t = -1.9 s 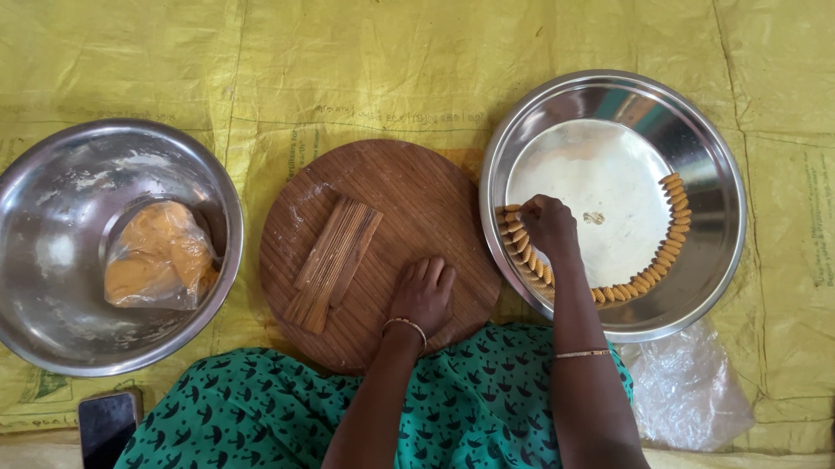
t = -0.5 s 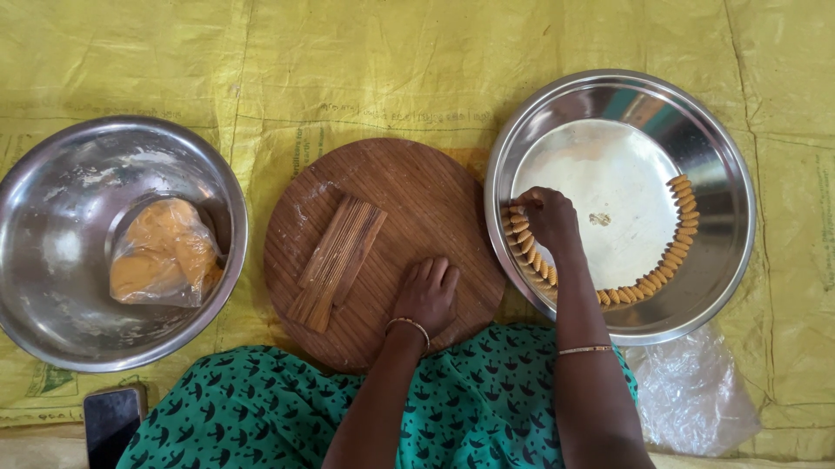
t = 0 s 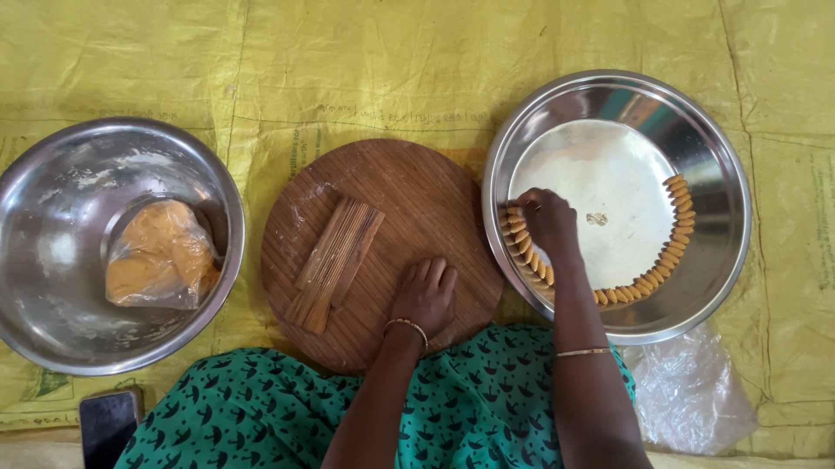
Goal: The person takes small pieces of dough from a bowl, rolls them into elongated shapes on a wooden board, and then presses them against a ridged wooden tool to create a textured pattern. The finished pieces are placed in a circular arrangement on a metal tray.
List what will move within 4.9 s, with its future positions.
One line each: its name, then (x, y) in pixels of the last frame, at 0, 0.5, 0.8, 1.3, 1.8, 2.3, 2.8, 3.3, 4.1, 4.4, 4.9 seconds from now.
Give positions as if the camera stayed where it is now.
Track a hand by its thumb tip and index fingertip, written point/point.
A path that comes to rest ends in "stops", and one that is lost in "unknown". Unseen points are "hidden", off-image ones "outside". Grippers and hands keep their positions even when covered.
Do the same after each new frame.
right hand: (524, 205)/(521, 200) (541, 236)/(538, 232) (537, 239)/(539, 235) (537, 246)/(542, 240) (539, 248)/(543, 243) (548, 257)/(542, 252) (549, 258)/(548, 257) (547, 259)/(554, 266) (557, 262)/(552, 264) (561, 272)/(565, 275) (567, 278)/(567, 272)

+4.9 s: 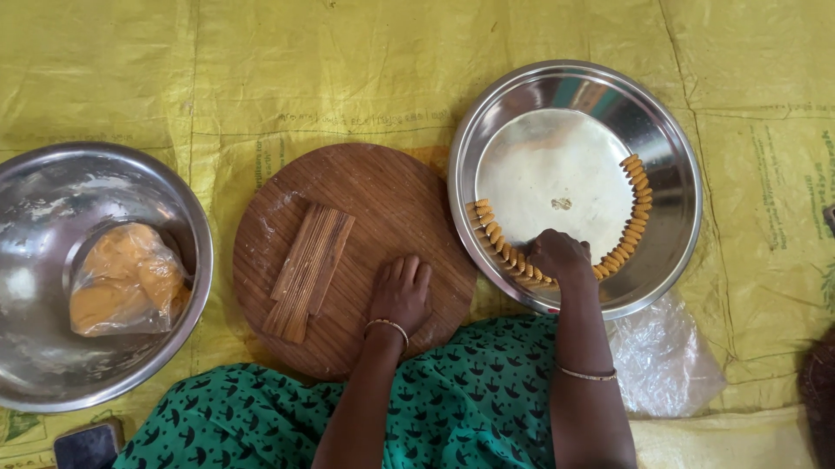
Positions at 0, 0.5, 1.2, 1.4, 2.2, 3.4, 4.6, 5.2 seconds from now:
plastic bag of orange dough: (127, 280) (127, 280) (127, 280) (127, 280) (127, 280) (127, 280) (139, 267) (156, 260)
left hand: (424, 285)/(425, 272) (423, 285)/(424, 271) (422, 285)/(423, 273) (423, 284)/(424, 272) (425, 283)/(424, 268) (421, 287)/(424, 268) (154, 315)/(139, 311) (176, 306)/(151, 303)
right hand: (535, 262)/(534, 256) (537, 265)/(538, 262) (541, 263)/(545, 258) (544, 267)/(546, 260) (554, 273)/(552, 264) (482, 273)/(486, 242) (331, 347)/(332, 337) (177, 335)/(160, 330)

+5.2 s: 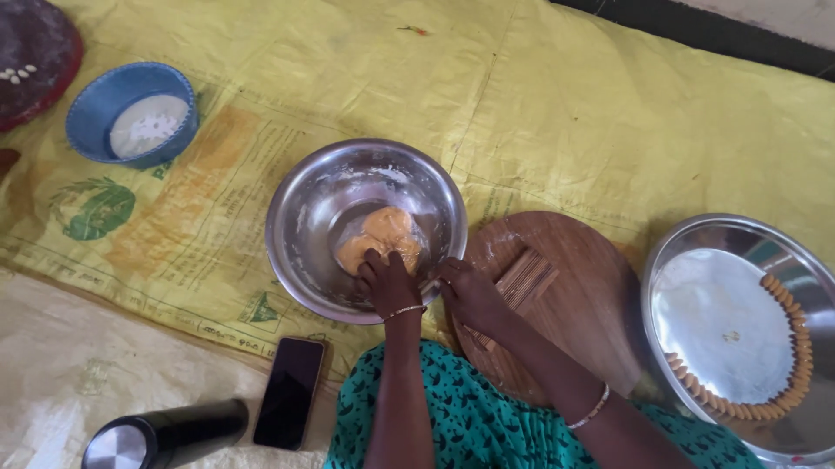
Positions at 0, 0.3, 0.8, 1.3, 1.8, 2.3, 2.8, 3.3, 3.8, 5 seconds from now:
ridged wooden tool: (515, 289) (515, 289) (515, 289) (515, 289) (506, 276) (469, 265) (463, 270) stops
piece of orange dough: hidden hidden (408, 244) (459, 269) (552, 319) (540, 300) (567, 290) (578, 312) (558, 259) (560, 253)
left hand: (409, 274)/(396, 264) (403, 261)/(397, 259) (394, 255)/(385, 250) (390, 253)/(381, 245) (504, 319)/(518, 304) (491, 299)/(489, 271) (510, 353)/(507, 291) (512, 323)/(507, 304) (516, 318)/(501, 291) (509, 332)/(498, 304)
right hand: (441, 287)/(429, 279) (444, 303)/(421, 281) (399, 275)/(398, 242) (467, 282)/(473, 261) (553, 341)/(558, 307) (541, 307)/(545, 289) (563, 316)/(571, 285) (562, 314)/(589, 296) (551, 245)/(556, 261) (561, 229)/(579, 200)

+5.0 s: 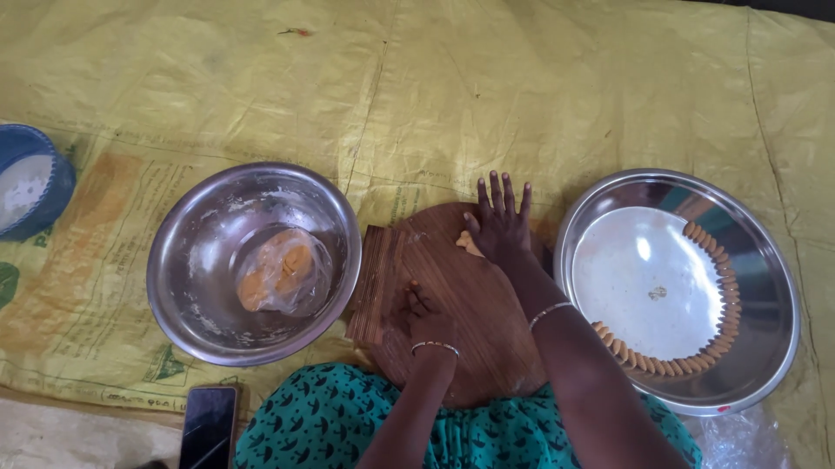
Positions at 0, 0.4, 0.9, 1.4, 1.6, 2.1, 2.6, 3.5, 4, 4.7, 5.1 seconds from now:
piece of orange dough: (472, 244) (473, 288) (466, 298) (460, 284) (471, 317) (474, 315) (474, 328) (475, 339) (499, 326) (493, 332) (501, 349)
lump of orange dough: hidden hidden hidden hidden hidden hidden hidden hidden (466, 341) (471, 331) (431, 327)
left hand: (440, 332)/(427, 305) (441, 311)/(423, 290) (436, 310)/(428, 287) (421, 325)/(419, 309) (423, 315)/(418, 287) (471, 339)/(466, 303) (476, 337)/(469, 306) (465, 336)/(464, 321) (460, 337)/(462, 320) (461, 354)/(470, 321) (408, 301)/(425, 301)
right hand: (468, 218)/(482, 183) (459, 304)/(460, 267) (453, 307)/(452, 271) (441, 293)/(451, 255) (455, 362)/(451, 325) (476, 337)/(484, 302) (477, 344)/(478, 312) (476, 346)/(475, 333) (505, 337)/(506, 322) (491, 338)/(498, 325) (424, 357)/(425, 318)

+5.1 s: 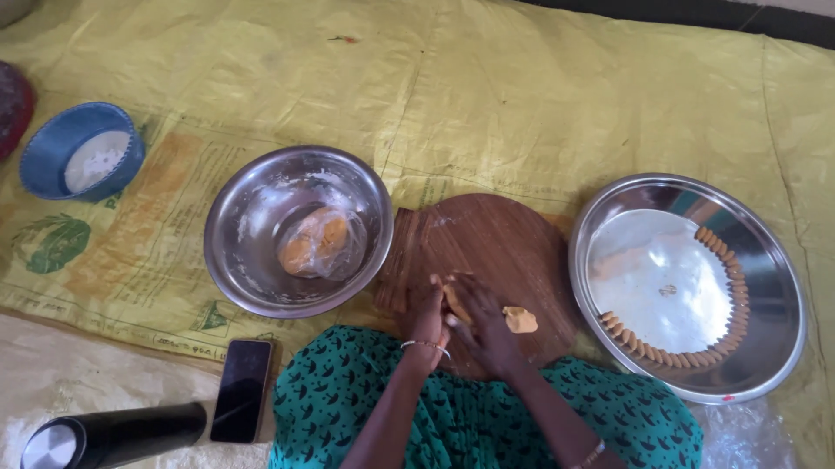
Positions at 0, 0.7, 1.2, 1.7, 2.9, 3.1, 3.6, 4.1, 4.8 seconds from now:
lump of orange dough: (455, 301) (435, 273) (365, 261) (341, 271) (357, 252) (351, 250) (336, 244) (330, 238) hidden
left hand: (434, 281)/(448, 285) (359, 272)/(359, 258) (355, 274)/(336, 264) (347, 275)/(331, 264) (310, 255)/(287, 245) (314, 248)/(294, 244) (302, 240)/(304, 238) stops
right hand: (450, 319)/(453, 284) (446, 226)/(441, 261) (386, 241)/(378, 235) (510, 273)/(499, 268) (363, 262)/(363, 237) (363, 258)/(359, 231) (342, 225)/(334, 229) (350, 251)/(337, 227) (344, 257)/(334, 226)

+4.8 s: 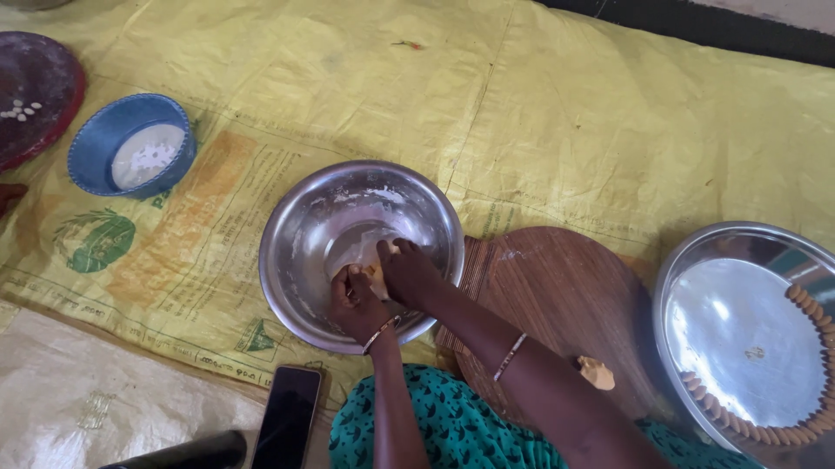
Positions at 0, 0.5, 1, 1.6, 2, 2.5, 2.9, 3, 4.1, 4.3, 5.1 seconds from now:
piece of orange dough: (596, 374) (596, 374) (596, 374) (564, 374) (570, 352) (559, 353) (567, 341) (568, 335) (563, 333) (548, 323) (541, 283)
left hand: (355, 267)/(358, 264) (372, 267)/(373, 264) (393, 277)/(389, 268) (479, 320)/(476, 300) (496, 354)/(492, 322) (496, 357)/(494, 336) (495, 355)/(496, 318) (495, 348)/(496, 315) (503, 360)/(502, 345) (498, 356)/(498, 342) (495, 342)/(494, 313)
right hand: (395, 279)/(386, 245) (393, 288)/(388, 267) (406, 278)/(400, 272) (552, 368)/(555, 342) (556, 346)/(557, 313) (541, 343)/(565, 313) (552, 301)/(563, 268) (552, 280)/(566, 249) (563, 345)/(566, 329) (535, 311)/(555, 282) (527, 272)/(548, 240)

